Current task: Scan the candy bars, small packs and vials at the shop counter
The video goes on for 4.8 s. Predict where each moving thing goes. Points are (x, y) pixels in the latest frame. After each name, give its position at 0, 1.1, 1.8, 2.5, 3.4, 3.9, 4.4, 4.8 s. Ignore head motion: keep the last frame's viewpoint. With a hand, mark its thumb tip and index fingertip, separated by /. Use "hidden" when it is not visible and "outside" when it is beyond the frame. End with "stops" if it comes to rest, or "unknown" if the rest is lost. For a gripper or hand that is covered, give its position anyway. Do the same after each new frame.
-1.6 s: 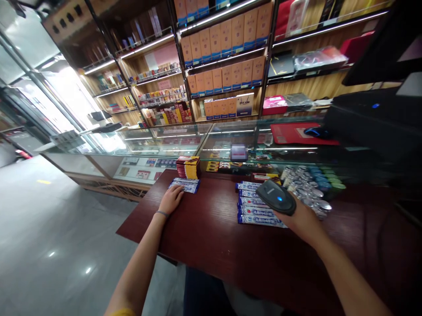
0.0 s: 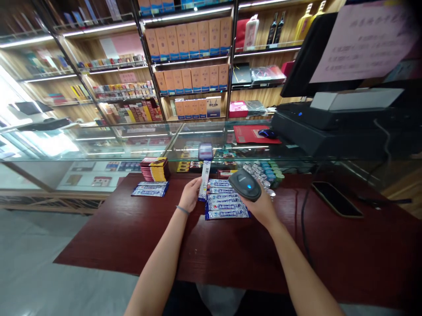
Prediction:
black handheld barcode scanner: (245, 184) (237, 190) (237, 191) (239, 190) (248, 183) (249, 183) (233, 192) (231, 194)
blue and white candy bar: (205, 180) (174, 170) (147, 198) stops
blue and white candy bar: (227, 214) (227, 214) (227, 214) (227, 214) (229, 213) (228, 202) (202, 185) (202, 184)
left hand: (204, 178)/(206, 179) (175, 173)/(175, 168) (145, 201)/(149, 197) (145, 200)/(151, 194) (232, 222)/(232, 209) (223, 204)/(225, 206) (202, 183)/(205, 186) (202, 184)/(204, 187)
right hand: (240, 195)/(244, 183) (237, 201)/(238, 187) (235, 202)/(237, 186) (236, 200)/(239, 188) (242, 194)/(245, 180) (243, 193)/(247, 181) (232, 203)/(234, 189) (230, 206)/(230, 190)

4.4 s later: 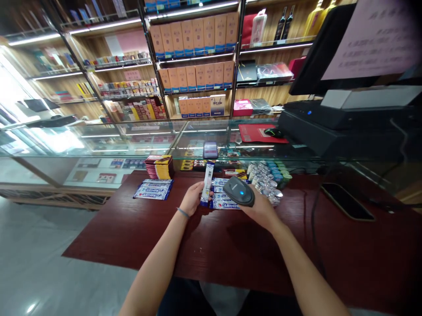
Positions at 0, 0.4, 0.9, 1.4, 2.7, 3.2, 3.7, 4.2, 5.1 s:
black handheld barcode scanner: (239, 191) (237, 194) (241, 191) (242, 191) (252, 184) (254, 183) (258, 183) (241, 192) (243, 191)
blue and white candy bar: (207, 183) (207, 183) (183, 171) (148, 204) stops
blue and white candy bar: (226, 205) (226, 205) (226, 205) (226, 205) (226, 205) (239, 206) (234, 200) (203, 183) (165, 171)
left hand: (207, 181)/(210, 185) (208, 182)/(209, 186) (188, 175)/(185, 169) (144, 204)/(150, 198) (198, 193)/(201, 185) (236, 210)/(237, 202) (226, 196)/(229, 197) (203, 178)/(206, 182) (170, 173)/(168, 166)
right hand: (238, 202)/(240, 188) (236, 205)/(236, 189) (239, 201)/(240, 190) (238, 201)/(242, 186) (245, 194)/(250, 179) (248, 193)/(253, 181) (249, 192)/(253, 181) (238, 202)/(239, 187) (240, 201)/(242, 186)

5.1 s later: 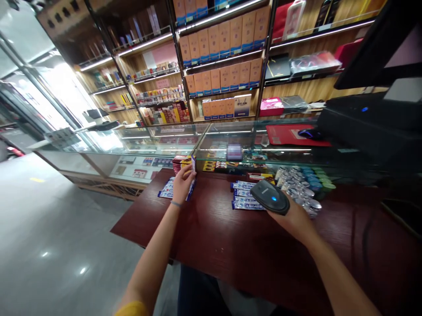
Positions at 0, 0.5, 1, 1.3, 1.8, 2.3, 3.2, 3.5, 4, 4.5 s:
black handheld barcode scanner: (270, 197) (272, 197) (274, 196) (279, 192) (290, 187) (291, 189) (280, 190) (264, 197) (259, 201) (263, 198)
blue and white candy bar: (193, 170) (184, 179) (184, 180) hidden hidden hidden hidden hidden hidden hidden
blue and white candy bar: hidden hidden hidden hidden (255, 186) (258, 186) (224, 181) (226, 184) (225, 184) (202, 169)
left hand: (196, 173)/(193, 166) (181, 182)/(185, 178) (180, 182)/(185, 179) (196, 180)/(199, 174) (244, 189)/(249, 183) (247, 188)/(249, 186) (224, 181)/(226, 180) (226, 186)/(227, 183) (225, 186)/(226, 183) (202, 178)/(200, 173)

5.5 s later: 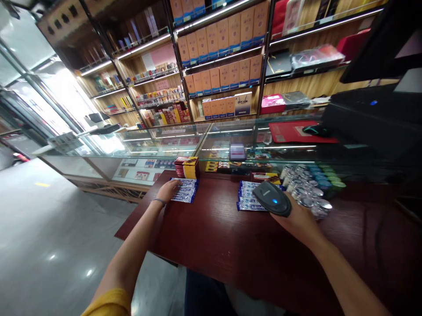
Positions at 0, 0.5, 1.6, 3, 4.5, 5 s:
black handheld barcode scanner: (280, 194) (285, 192) (297, 188) (275, 197) (289, 192) (296, 189)
blue and white candy bar: (253, 207) (253, 207) (236, 183) (198, 171) hidden hidden
blue and white candy bar: (251, 200) (251, 200) (251, 200) (251, 200) (251, 200) (271, 204)
left hand: (179, 188)/(183, 185) (219, 188)/(221, 182) (238, 184)/(238, 180) (201, 176)/(197, 168) (211, 184)/(214, 179) (261, 207)/(264, 202)

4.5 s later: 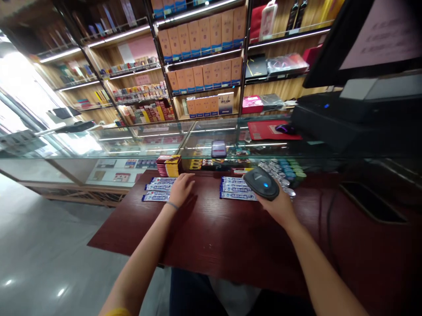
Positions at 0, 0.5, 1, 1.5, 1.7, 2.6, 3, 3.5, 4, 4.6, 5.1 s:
black handheld barcode scanner: (262, 183) (267, 181) (269, 180) (247, 191) (247, 192) (250, 188) (250, 188) (251, 188) (261, 182) (264, 181) (265, 181)
blue and white candy bar: (238, 196) (245, 196) (229, 178) (214, 178) (214, 178) (174, 174) (163, 190) stops
blue and white candy bar: (237, 189) (237, 189) (237, 189) (237, 189) (237, 189) (237, 189) (237, 189) (237, 189) (237, 189) (243, 190) (220, 175)
left hand: (193, 182)/(196, 176) (239, 200)/(242, 195) (223, 183)/(225, 184) (214, 178)/(216, 180) (215, 180)/(216, 181) (177, 179)/(174, 172) (159, 193)/(163, 188) (157, 194)/(161, 190) (199, 188)/(201, 180) (239, 195)/(241, 187) (220, 176)/(221, 175)
right hand: (255, 193)/(260, 180) (259, 191)/(264, 178) (260, 190)/(266, 180) (247, 203)/(247, 187) (247, 204)/(246, 187) (248, 199)/(250, 187) (248, 199)/(251, 187) (248, 199)/(251, 186) (254, 192)/(259, 179) (257, 190)/(262, 179) (257, 190)/(263, 180)

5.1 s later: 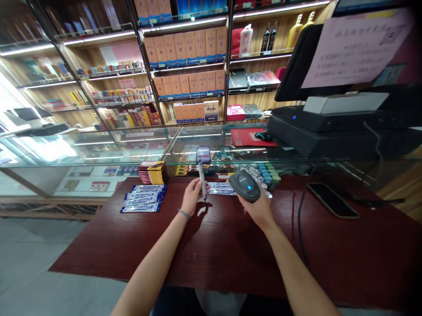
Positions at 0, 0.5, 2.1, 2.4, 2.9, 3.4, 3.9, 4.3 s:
black handheld barcode scanner: (245, 185) hidden (231, 196) (231, 195) (244, 186) (248, 184) (250, 184) (236, 189)
blue and white candy bar: (202, 181) (188, 187) (141, 208) (142, 208) (138, 209) stops
blue and white candy bar: (221, 191) (221, 191) (221, 191) (221, 191) (221, 191) (228, 192) (224, 187) (203, 182)
left hand: (203, 182)/(205, 181) (188, 186)/(194, 188) (136, 213)/(143, 204) (137, 213)/(142, 205) (183, 199)/(187, 189) (221, 196)/(224, 190) (218, 191)/(220, 190) (201, 180)/(204, 183)

